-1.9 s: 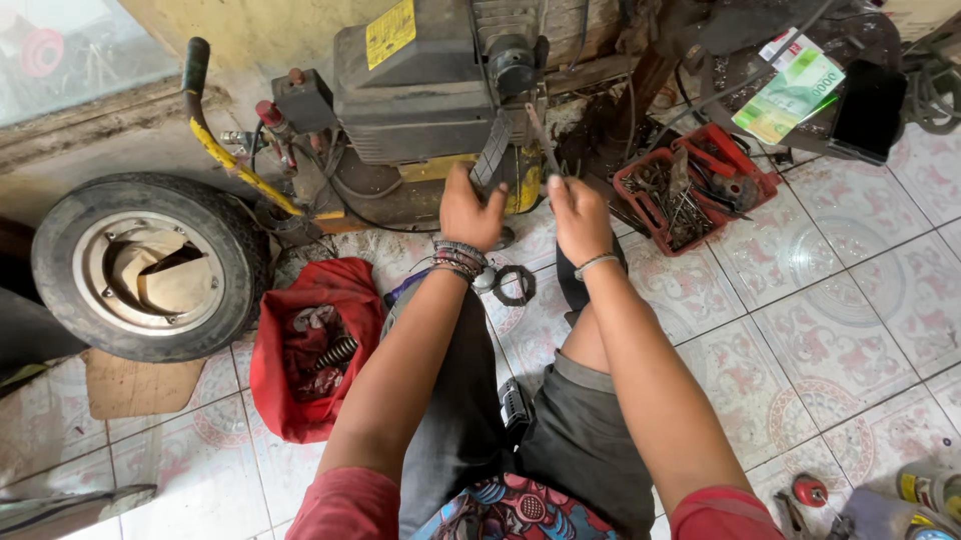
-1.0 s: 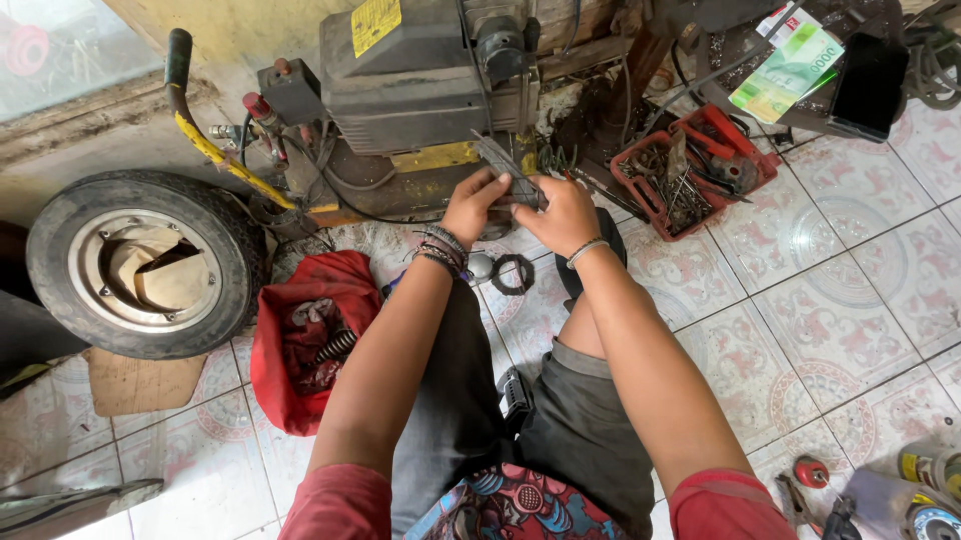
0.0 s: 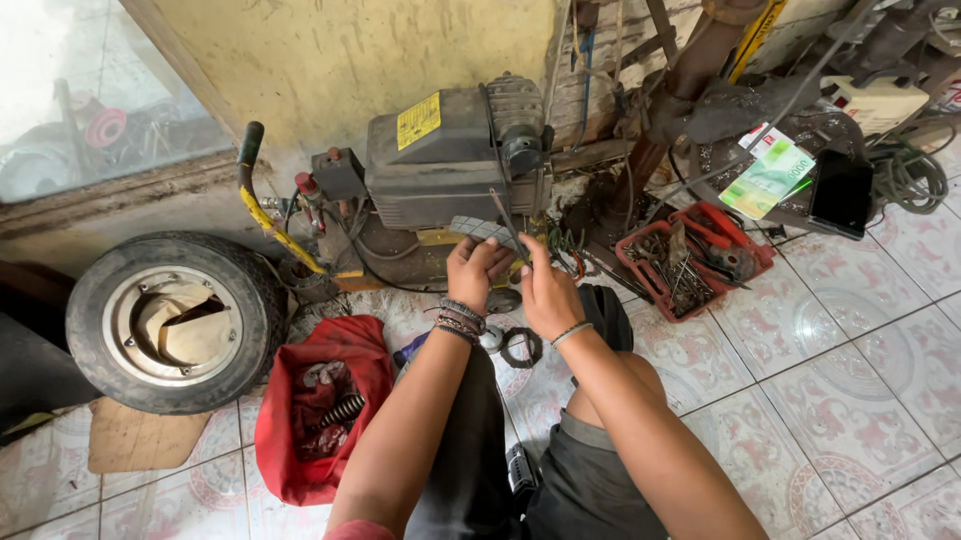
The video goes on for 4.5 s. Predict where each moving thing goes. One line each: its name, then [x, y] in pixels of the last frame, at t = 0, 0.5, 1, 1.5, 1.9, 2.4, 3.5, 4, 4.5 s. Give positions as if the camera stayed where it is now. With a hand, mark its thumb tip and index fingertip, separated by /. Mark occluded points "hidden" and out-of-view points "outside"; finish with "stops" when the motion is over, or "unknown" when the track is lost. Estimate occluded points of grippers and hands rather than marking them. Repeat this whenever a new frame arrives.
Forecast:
curved gray brake shoe: [486, 233] [470, 234] [435, 235] [448, 237] [462, 239] [439, 241] [464, 237] [475, 237] [433, 233]
hacksaw blade: [524, 255] [517, 262] [490, 269] [493, 268] [500, 272] [485, 274] [500, 271] [509, 260] [505, 267]
left hand: [494, 241]/[495, 243] [478, 235]/[479, 243] [448, 236]/[448, 240] [461, 243]/[462, 248] [475, 251]/[473, 262] [451, 250]/[450, 254] [477, 247]/[476, 251] [491, 252]/[488, 256] [443, 241]/[441, 245]
right hand: [526, 270]/[518, 234] [527, 285]/[511, 241] [504, 293]/[485, 252] [506, 291]/[489, 247] [509, 287]/[495, 241] [499, 294]/[479, 252] [511, 285]/[496, 240] [518, 274]/[507, 230] [516, 282]/[502, 238]

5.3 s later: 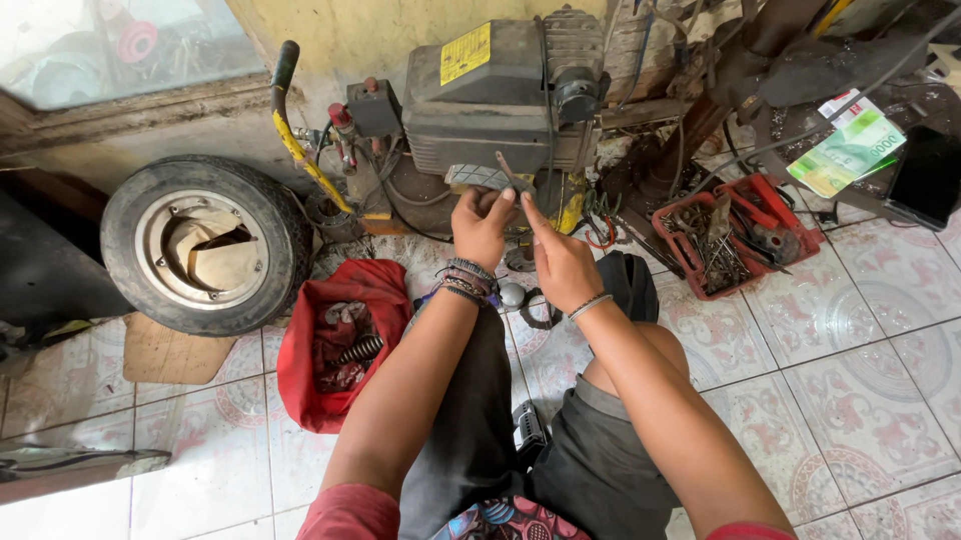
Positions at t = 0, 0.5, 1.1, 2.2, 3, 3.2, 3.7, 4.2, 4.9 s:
curved gray brake shoe: [486, 179] [476, 185] [453, 181] [506, 181] [516, 187] [516, 187] [512, 185] [491, 182] [475, 182]
left hand: [508, 192]/[500, 197] [500, 196]/[495, 202] [461, 189]/[459, 195] [529, 206]/[519, 205] [532, 209]/[524, 213] [531, 211]/[523, 211] [533, 206]/[524, 209] [500, 194]/[497, 201] [468, 180]/[465, 189]
right hand: [542, 241]/[523, 194] [538, 248]/[516, 204] [549, 245]/[531, 196] [554, 240]/[537, 190] [558, 245]/[547, 193] [558, 244]/[546, 190] [560, 242]/[547, 189] [546, 248]/[528, 198] [540, 254]/[515, 209]

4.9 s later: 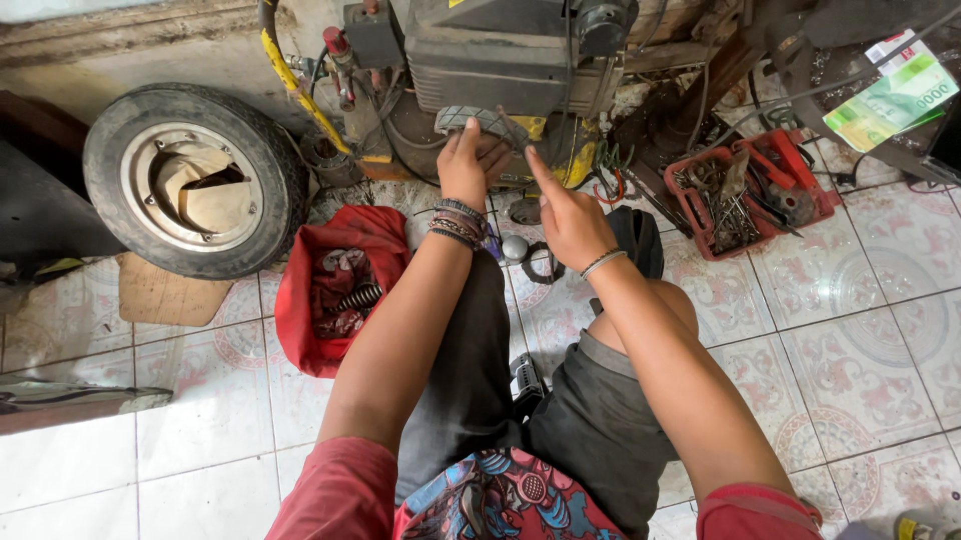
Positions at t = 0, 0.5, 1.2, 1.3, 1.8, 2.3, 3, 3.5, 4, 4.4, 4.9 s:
curved gray brake shoe: [483, 121] [491, 117] [501, 120] [518, 123] [506, 120] [510, 124] [505, 117] [516, 117] [524, 120] [511, 118] [521, 120]
hacksaw blade: [538, 174] [539, 167] [544, 171] [556, 163] [562, 170] [549, 173] [539, 162] [548, 154] [552, 150] [544, 160] [552, 159]
left hand: [476, 118]/[472, 129] [502, 129]/[506, 133] [518, 136]/[517, 141] [534, 145]/[531, 148] [503, 126]/[501, 137] [503, 124]/[517, 130] [517, 125]/[517, 143] [534, 132]/[525, 151] [541, 137]/[534, 155] [528, 129]/[533, 141] [541, 138]/[538, 153]
right hand: [551, 201]/[527, 150] [549, 194]/[533, 144] [557, 191]/[544, 138] [564, 185]/[555, 130] [567, 196]/[561, 143] [558, 205]/[546, 153] [547, 189]/[540, 140] [553, 182]/[553, 132] [556, 181]/[560, 129] [550, 187]/[547, 134] [555, 185]/[557, 130]

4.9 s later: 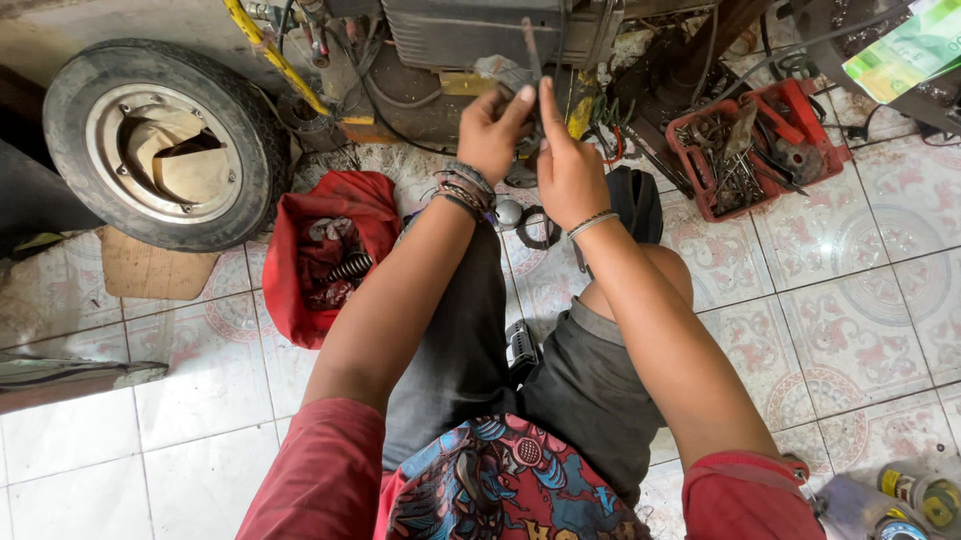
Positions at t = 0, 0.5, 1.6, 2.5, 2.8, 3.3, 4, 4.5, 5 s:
curved gray brake shoe: [509, 72] [493, 70] [517, 79] [502, 76] [519, 86] [540, 96] [500, 89] [491, 83] [492, 82]
hacksaw blade: [544, 117] [535, 127] [550, 127] [539, 130] [571, 129] [575, 129] [531, 129] [521, 134] [523, 132]
left hand: [531, 93]/[528, 111] [513, 83]/[520, 92] [535, 96]/[531, 117] [523, 80]/[520, 91] [521, 90]/[525, 102] [534, 86]/[546, 105] [477, 73]/[501, 81] [463, 68]/[496, 63] [459, 70]/[469, 73]
right hand: [547, 146]/[549, 83] [542, 158]/[534, 95] [550, 150]/[552, 84] [547, 157]/[539, 93] [570, 137]/[585, 74] [552, 128]/[562, 97] [534, 148]/[532, 96] [530, 159]/[520, 106] [530, 157]/[520, 103]

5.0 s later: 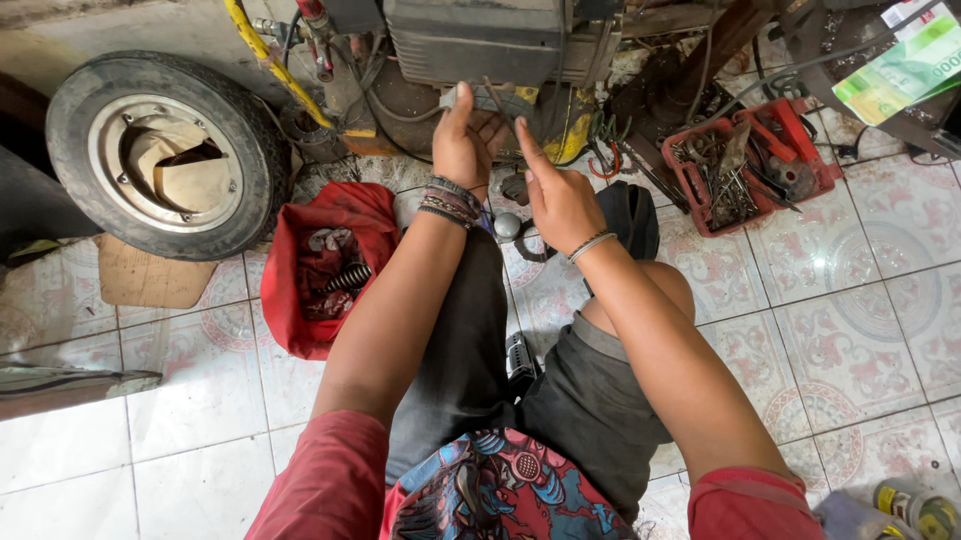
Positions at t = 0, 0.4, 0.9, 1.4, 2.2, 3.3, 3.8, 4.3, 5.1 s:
curved gray brake shoe: [494, 100] [495, 104] [506, 108] [512, 111] [509, 109] [528, 126] [528, 122] [512, 114] [517, 127]
hacksaw blade: [524, 150] [524, 150] [533, 148] [538, 146] [538, 149] [548, 151] [552, 146] [542, 151] [574, 132]
left hand: [463, 89]/[471, 91] [477, 89]/[494, 99] [500, 86]/[493, 97] [511, 96]/[492, 106] [513, 94]/[508, 97] [531, 119]/[527, 126] [532, 120]/[529, 122] [501, 92]/[487, 110] [489, 105]/[509, 110]
right hand: [530, 173]/[521, 122] [530, 172]/[526, 119] [540, 169]/[530, 113] [546, 164]/[537, 108] [545, 170]/[537, 111] [553, 164]/[548, 104] [554, 163]/[552, 99] [548, 169]/[539, 113] [575, 145]/[561, 117]

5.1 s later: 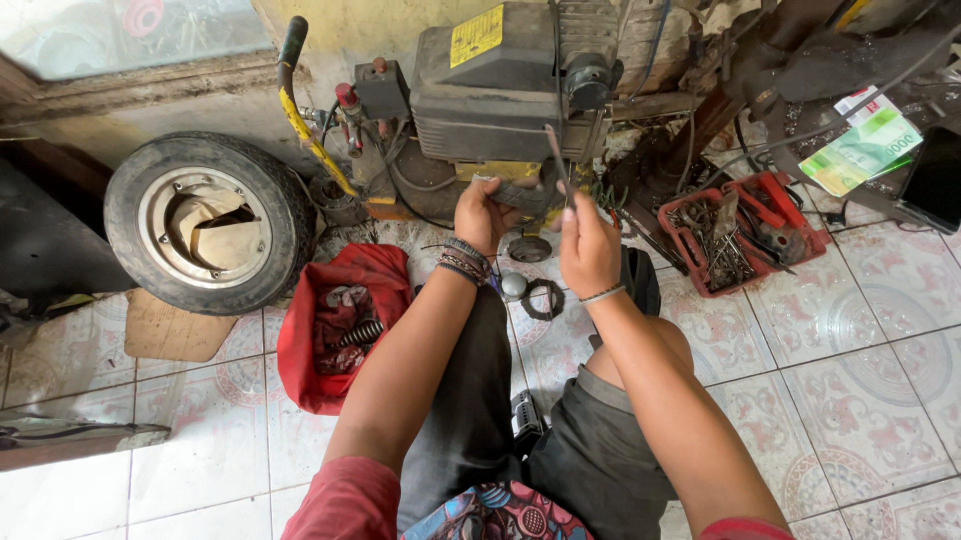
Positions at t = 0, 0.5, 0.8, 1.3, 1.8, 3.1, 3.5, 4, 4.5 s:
curved gray brake shoe: [521, 195] [519, 197] [510, 192] [506, 183] [517, 186] [535, 205] [529, 203] [550, 216] [560, 192]
hacksaw blade: [571, 199] [577, 197] [553, 220] [554, 213] [580, 212] [639, 232] [651, 243] [634, 229] [623, 224]
left hand: [497, 177]/[515, 181] [488, 182]/[496, 178] [474, 181]/[484, 182] [472, 165]/[493, 182] [471, 167]/[494, 174] [532, 220]/[519, 218] [526, 216]/[520, 215] [535, 230]/[526, 222] [556, 218]/[525, 216]
right hand: [572, 210]/[559, 186] [582, 204]/[567, 195] [552, 228]/[556, 240] [552, 223]/[557, 234] [548, 218]/[562, 196] [619, 236]/[624, 229] [645, 246]/[646, 249] [646, 233]/[638, 251] [628, 221]/[615, 241]

